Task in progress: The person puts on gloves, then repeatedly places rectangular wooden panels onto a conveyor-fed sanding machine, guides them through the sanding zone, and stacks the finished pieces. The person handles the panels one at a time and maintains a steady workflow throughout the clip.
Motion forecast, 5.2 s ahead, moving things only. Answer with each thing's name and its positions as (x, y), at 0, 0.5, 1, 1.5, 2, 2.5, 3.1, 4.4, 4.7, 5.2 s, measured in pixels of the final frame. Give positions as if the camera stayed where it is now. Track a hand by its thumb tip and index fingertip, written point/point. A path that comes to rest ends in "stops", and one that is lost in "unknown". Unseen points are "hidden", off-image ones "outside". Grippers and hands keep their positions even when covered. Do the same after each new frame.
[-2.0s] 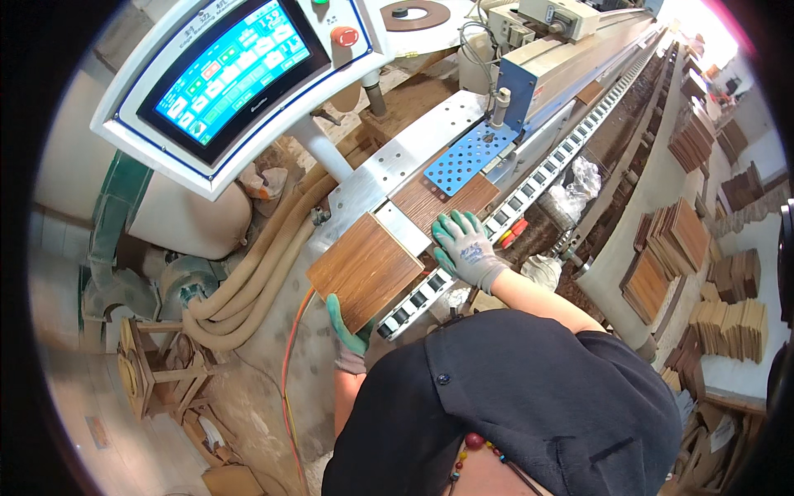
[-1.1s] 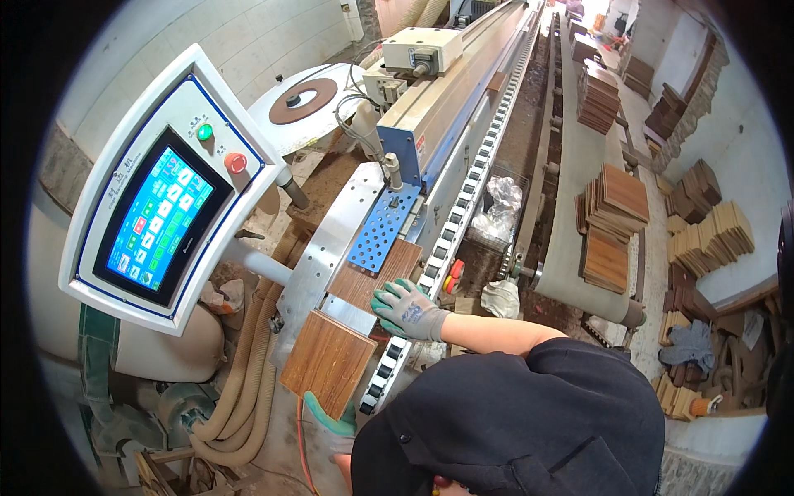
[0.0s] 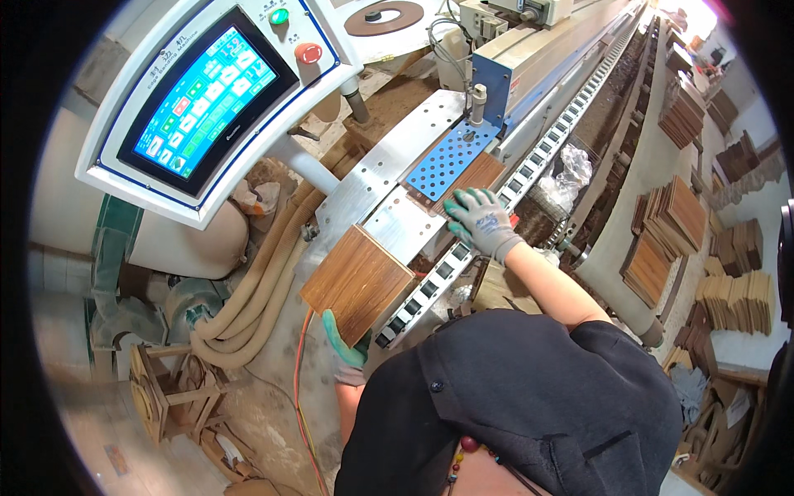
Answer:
brown wooden panel: (469, 181) (503, 148) (511, 136) (511, 136) (511, 136) (511, 136) (511, 136) hidden hidden hidden
brown wooden panel: hidden hidden (325, 315) (333, 313) (423, 216) (405, 232) (406, 227) (498, 156) (533, 116) (533, 116)
left hand: (326, 314)/(339, 302) (320, 316)/(342, 303) (337, 313)/(340, 297) (361, 318)/(344, 305) (346, 317)/(343, 301) (338, 305)/(348, 296) (337, 304)/(349, 297) (334, 309)/(345, 298) (366, 318)/(334, 301) (375, 319)/(338, 302)
right hand: (452, 223)/(449, 202) (487, 174)/(490, 165) (418, 254)/(411, 237) (421, 252)/(417, 247) (484, 190)/(480, 180) (433, 255)/(428, 234) (432, 253)/(426, 235) (489, 180)/(492, 163) (427, 245)/(428, 227) (467, 216)/(461, 207)

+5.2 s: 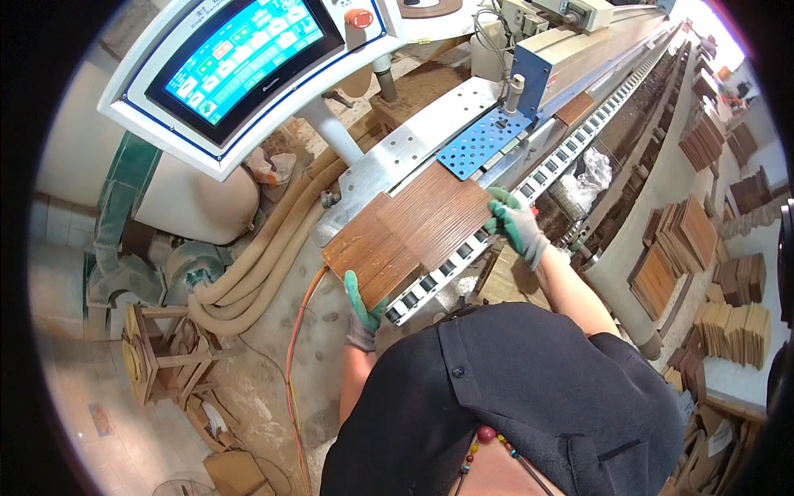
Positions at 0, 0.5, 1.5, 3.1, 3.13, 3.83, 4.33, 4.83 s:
brown wooden panel: (434, 213) (456, 192) (488, 171) (535, 141) (538, 140) (590, 107) stops
brown wooden panel: hidden hidden hidden hidden hidden (393, 237) (453, 190) (457, 188)
left hand: (384, 294)/(350, 272) (381, 293)/(350, 271) (347, 273)/(361, 267) (348, 274)/(360, 267) (347, 274)/(360, 267) (379, 293)/(347, 273) (384, 297)/(348, 274) (349, 275)/(361, 271)
right hand: (489, 201)/(483, 192) (481, 206)/(486, 180) (447, 234)/(447, 215) (508, 177)/(509, 157) (512, 173)/(513, 154) (445, 229)/(438, 215) (501, 182)/(497, 168) (447, 234)/(446, 213)

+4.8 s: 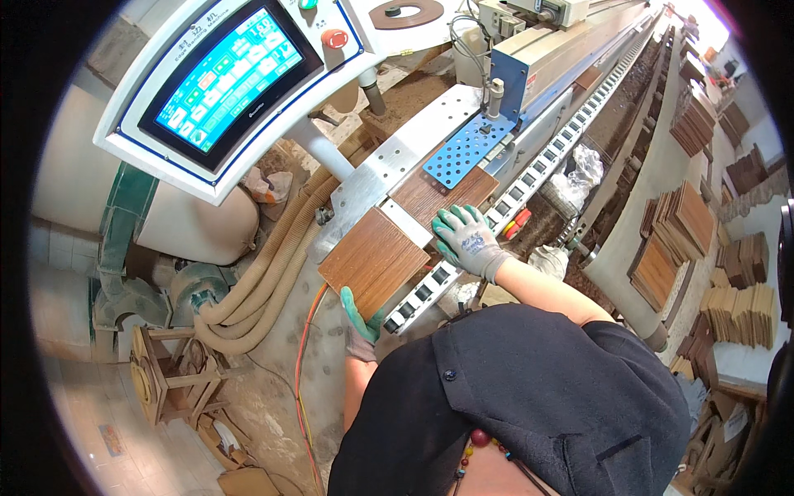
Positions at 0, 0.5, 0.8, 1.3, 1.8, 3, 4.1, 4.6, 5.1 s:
brown wooden panel: (444, 197) (450, 192) (451, 190) (453, 187) (490, 165) (601, 63) (601, 63) (601, 63) hidden
brown wooden panel: hidden hidden hidden hidden hidden (412, 232) (445, 189) (449, 191) (452, 188)
left hand: (347, 290)/(360, 284) (370, 302)/(352, 287) (369, 307)/(347, 290) (353, 294)/(351, 287) (344, 291)/(352, 286) (381, 305)/(358, 284) (346, 290)/(361, 282) stops
right hand: (441, 243)/(438, 222) (441, 245)/(438, 225) (440, 243)/(437, 225) (440, 243)/(438, 226) (470, 210)/(466, 191) (469, 218)/(462, 206) (441, 241)/(439, 222) stops

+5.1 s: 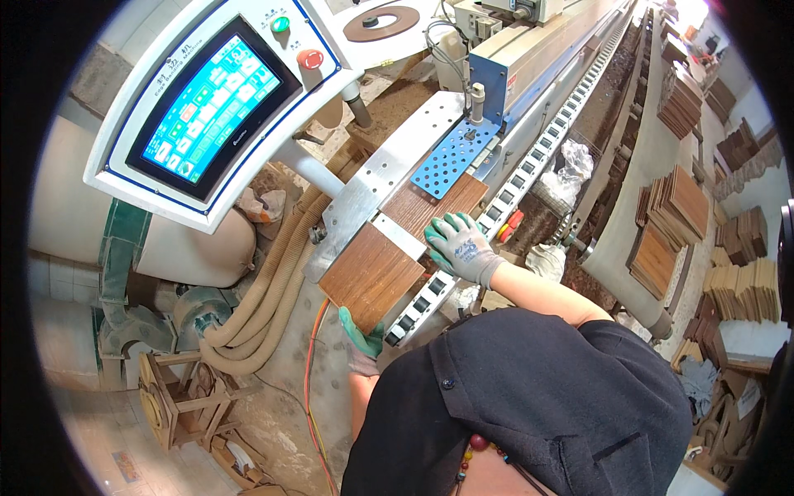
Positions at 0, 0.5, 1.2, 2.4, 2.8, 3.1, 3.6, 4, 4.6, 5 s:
brown wooden panel: (434, 206) (437, 200) (505, 148) (564, 80) (564, 80) (564, 80) (564, 80) hidden hidden hidden
brown wooden panel: hidden hidden hidden (436, 205) (440, 201) (446, 197) (445, 198) (442, 199) (456, 189) (497, 156)
left hand: (342, 308)/(358, 298) (342, 308)/(356, 300) (342, 309)/(358, 300) (382, 318)/(365, 301) (376, 320)/(355, 302) (362, 313)/(347, 301) (360, 315)/(346, 302) (372, 322)/(348, 307) (344, 309)/(356, 300) (342, 310)/(357, 300)
right hand: (435, 252)/(431, 232) (439, 247)/(435, 229) (494, 173)/(495, 157) (486, 192)/(482, 174) (438, 252)/(434, 229) (434, 248)/(431, 229) (434, 247)/(431, 230) (436, 250)/(434, 228) (449, 232)/(444, 215) (484, 187)/(479, 170)

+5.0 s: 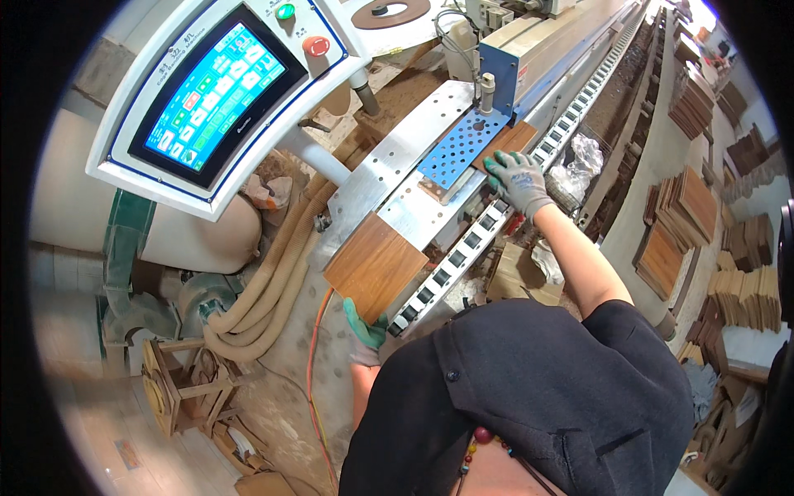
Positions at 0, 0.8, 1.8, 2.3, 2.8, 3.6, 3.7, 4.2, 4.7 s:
brown wooden panel: (506, 148) (544, 104) hidden hidden hidden hidden hidden hidden hidden
brown wooden panel: (375, 267) (391, 247) (456, 184) (456, 183) (452, 187) (459, 174) (470, 167) (506, 135) (612, 68)
left hand: (346, 299)/(361, 289) (373, 309)/(374, 296) (423, 295)/(412, 274) (423, 296)/(412, 275) (419, 295)/(408, 274) (406, 293)/(400, 276) (403, 293)/(398, 278) (453, 283)/(454, 263) (587, 238)/(586, 242)
right hand: (492, 178)/(488, 161) (420, 275)/(403, 252) (457, 231)/(450, 214) (458, 232)/(450, 216) (454, 237)/(447, 216) (453, 223)/(448, 205) (461, 211)/(455, 195) (496, 175)/(497, 153) (669, 291)/(675, 290)

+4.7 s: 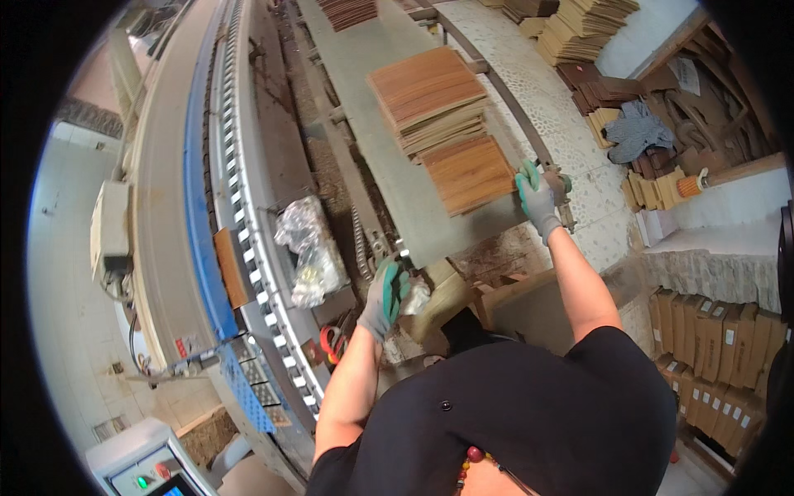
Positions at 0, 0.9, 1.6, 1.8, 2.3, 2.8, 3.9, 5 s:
stack of brown wooden panels: (469, 172) (485, 214) (386, 291) (337, 387) (346, 493) (344, 469) (332, 468) (331, 460)
brown wooden panel: hidden hidden hidden hidden hidden (294, 387) (252, 323) (200, 264)
left hand: (391, 265)/(398, 259) (458, 214)/(458, 221) (366, 330)/(365, 311) (337, 418)/(325, 397) outside/(359, 485) (366, 479)/(353, 472) (348, 489)/(341, 469) (368, 462)/(348, 466)
right hand: (513, 175)/(518, 161) (513, 214)/(512, 207) (428, 255)/(415, 242) (358, 337)/(348, 318) (350, 466)/(339, 447) (293, 358)/(285, 347) (277, 339)/(262, 329) (285, 357)/(277, 346)

